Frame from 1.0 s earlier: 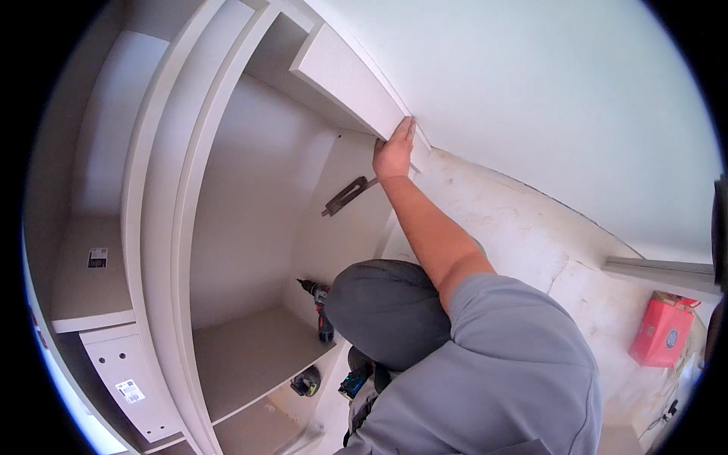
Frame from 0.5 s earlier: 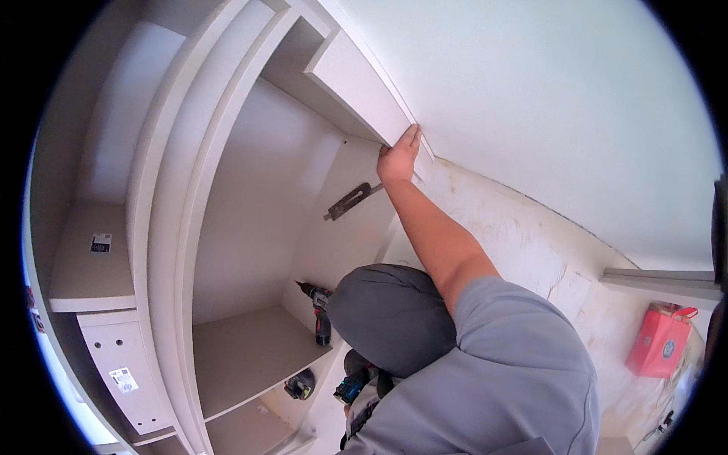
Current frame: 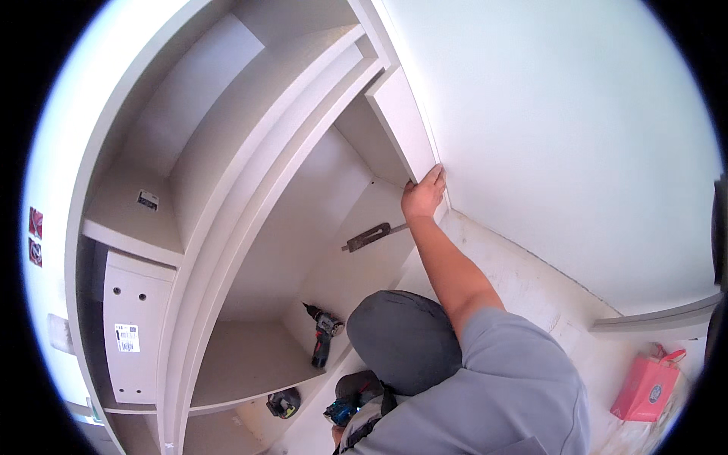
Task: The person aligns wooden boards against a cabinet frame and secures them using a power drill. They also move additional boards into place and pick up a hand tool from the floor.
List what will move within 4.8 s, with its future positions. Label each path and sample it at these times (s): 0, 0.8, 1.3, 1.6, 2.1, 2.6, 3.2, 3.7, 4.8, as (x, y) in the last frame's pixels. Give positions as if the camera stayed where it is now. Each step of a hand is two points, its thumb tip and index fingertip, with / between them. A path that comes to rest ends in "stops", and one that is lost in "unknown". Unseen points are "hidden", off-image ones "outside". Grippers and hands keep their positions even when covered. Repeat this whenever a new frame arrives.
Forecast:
narrow beige wooden board: (409, 134) (378, 54) (409, 113) (466, 160) (523, 197) (539, 196) stops
blue impact driver with red bit: (340, 412) (343, 407) (346, 407) (349, 406) (347, 405) (346, 404) (313, 387) (385, 320) (415, 320)
left hand: (354, 416)/(352, 420) (358, 406)/(356, 410) (360, 411)/(359, 418) (362, 412)/(362, 419) (359, 412)/(362, 415) (359, 413)/(361, 411) (329, 395)/(328, 387) (364, 373)/(359, 350) (347, 347)/(334, 341)
right hand: (411, 185)/(440, 165) (387, 114)/(408, 70) (407, 155)/(422, 126) (453, 189)/(464, 167) (513, 215)/(520, 198) (525, 220)/(534, 213) (447, 278)/(454, 267) (377, 357)/(371, 317) (410, 364)/(396, 328)

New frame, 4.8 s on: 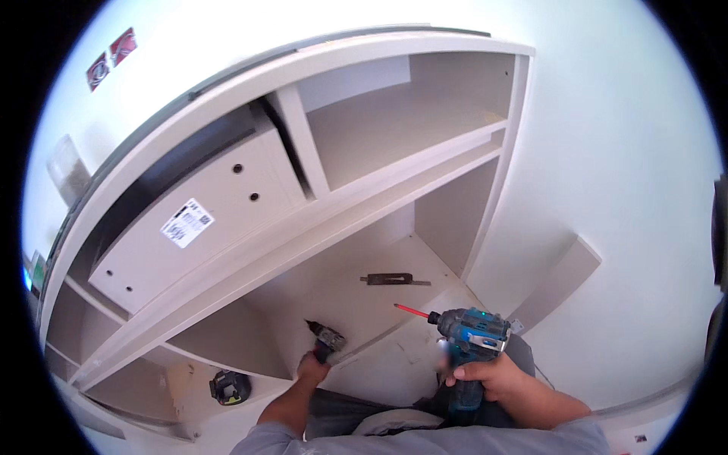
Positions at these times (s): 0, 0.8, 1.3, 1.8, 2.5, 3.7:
blue impact driver with red bit: (472, 338) (426, 121) (393, 111) (399, 111) (397, 121) hidden
black and red cordless drill: (326, 341) (275, 429) (140, 433) (92, 316) (99, 305) hidden
left hand: (327, 365)/(314, 354) (278, 442)/(274, 428) outside/(123, 434) (94, 350)/(81, 334) (106, 313)/(71, 295) (139, 324)/(130, 311)
right hand: (458, 373)/(448, 343) (470, 133)/(432, 87) (415, 110)/(400, 93) (418, 111)/(401, 92) (423, 114)/(398, 91) (296, 349)/(291, 321)

